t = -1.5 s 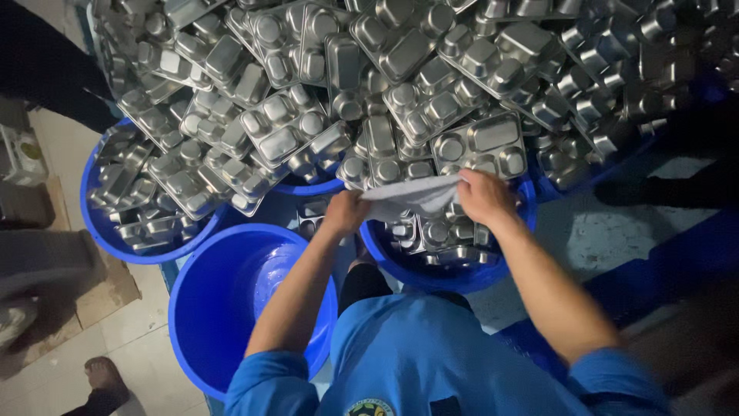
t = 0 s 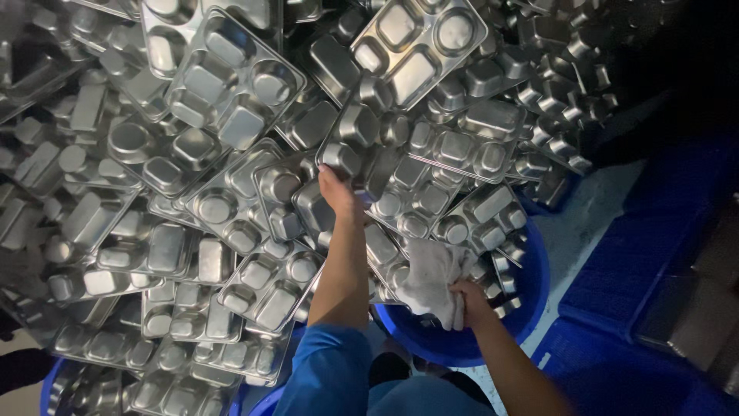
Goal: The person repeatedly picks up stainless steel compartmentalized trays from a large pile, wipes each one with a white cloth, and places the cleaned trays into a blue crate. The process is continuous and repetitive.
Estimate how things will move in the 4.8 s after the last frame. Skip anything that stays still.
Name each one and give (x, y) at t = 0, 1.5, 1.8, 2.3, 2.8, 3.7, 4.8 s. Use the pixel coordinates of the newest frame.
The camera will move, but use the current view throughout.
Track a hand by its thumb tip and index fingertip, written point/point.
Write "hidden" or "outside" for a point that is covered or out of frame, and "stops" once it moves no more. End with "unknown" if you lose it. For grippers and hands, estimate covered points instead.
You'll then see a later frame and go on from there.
white cloth: (432, 281) (659, 305) (633, 378) outside (641, 388) outside outside
steel compartment tray: (360, 136) outside outside outside outside outside outside
left hand: (320, 167)/(335, 164) (376, 377)/(386, 326) outside/(430, 360) outside/(467, 388) outside/(472, 379) outside outside
right hand: (453, 285)/(443, 269) (633, 327)/(636, 285) (618, 397)/(633, 337) outside (633, 385)/(625, 363) outside outside

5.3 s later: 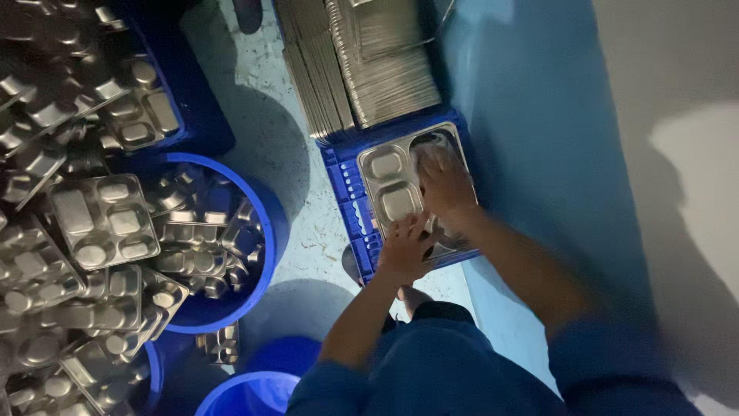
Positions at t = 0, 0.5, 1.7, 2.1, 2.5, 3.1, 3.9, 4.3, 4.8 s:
white cloth: (432, 156) (456, 192) (461, 214) (338, 202) (207, 368) outside outside outside (133, 394)
steel compartment tray: (416, 194) (417, 194) (432, 199) (385, 209) (385, 209) hidden hidden hidden hidden
left hand: (437, 266)/(439, 231) (433, 264)/(437, 226) (445, 272)/(446, 241) (360, 240)/(341, 213) (201, 396)/(191, 373) outside outside outside (130, 412)/(119, 407)
right hand: (421, 183)/(415, 159) (429, 184)/(436, 182) (439, 181)/(447, 182) (364, 186)/(352, 175) (195, 333)/(185, 326) outside outside outside/(107, 398) (125, 384)/(132, 388)

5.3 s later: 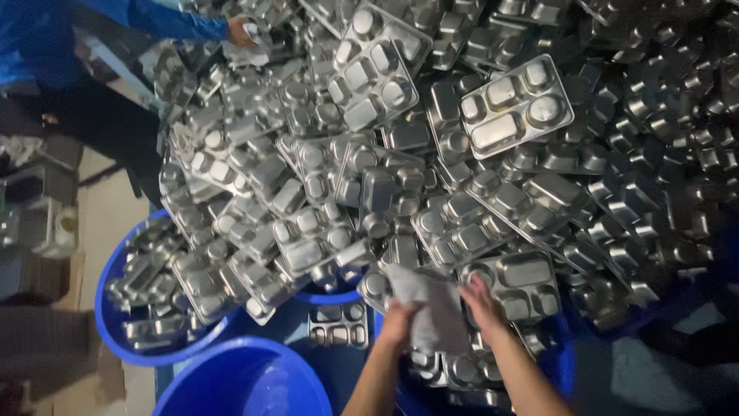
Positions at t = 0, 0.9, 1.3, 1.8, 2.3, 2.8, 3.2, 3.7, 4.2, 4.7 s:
white cloth: (430, 307) (418, 168) (403, 152) (448, 159) (472, 238) (539, 310) (563, 330) (572, 326) (581, 356) (550, 397)
steel compartment tray: (372, 87) (372, 87) (351, 88) (396, 88) (458, 176) (525, 330) outside outside outside outside
left hand: (420, 298)/(418, 292) (375, 178)/(359, 161) (370, 189)/(356, 175) (358, 199)/(347, 192) (383, 209)/(397, 198) (446, 285)/(430, 277) (378, 272)/(413, 255) outside/(534, 411) (449, 385)/(453, 322) (390, 327)/(412, 297)
right hand: (462, 287)/(461, 272) (433, 163)/(427, 160) (411, 130)/(409, 130) (467, 139)/(462, 135) (478, 220)/(461, 231) (570, 287)/(544, 269) (565, 298)/(551, 292) (585, 366)/(538, 319) (549, 352)/(555, 333) (515, 379)/(525, 362)

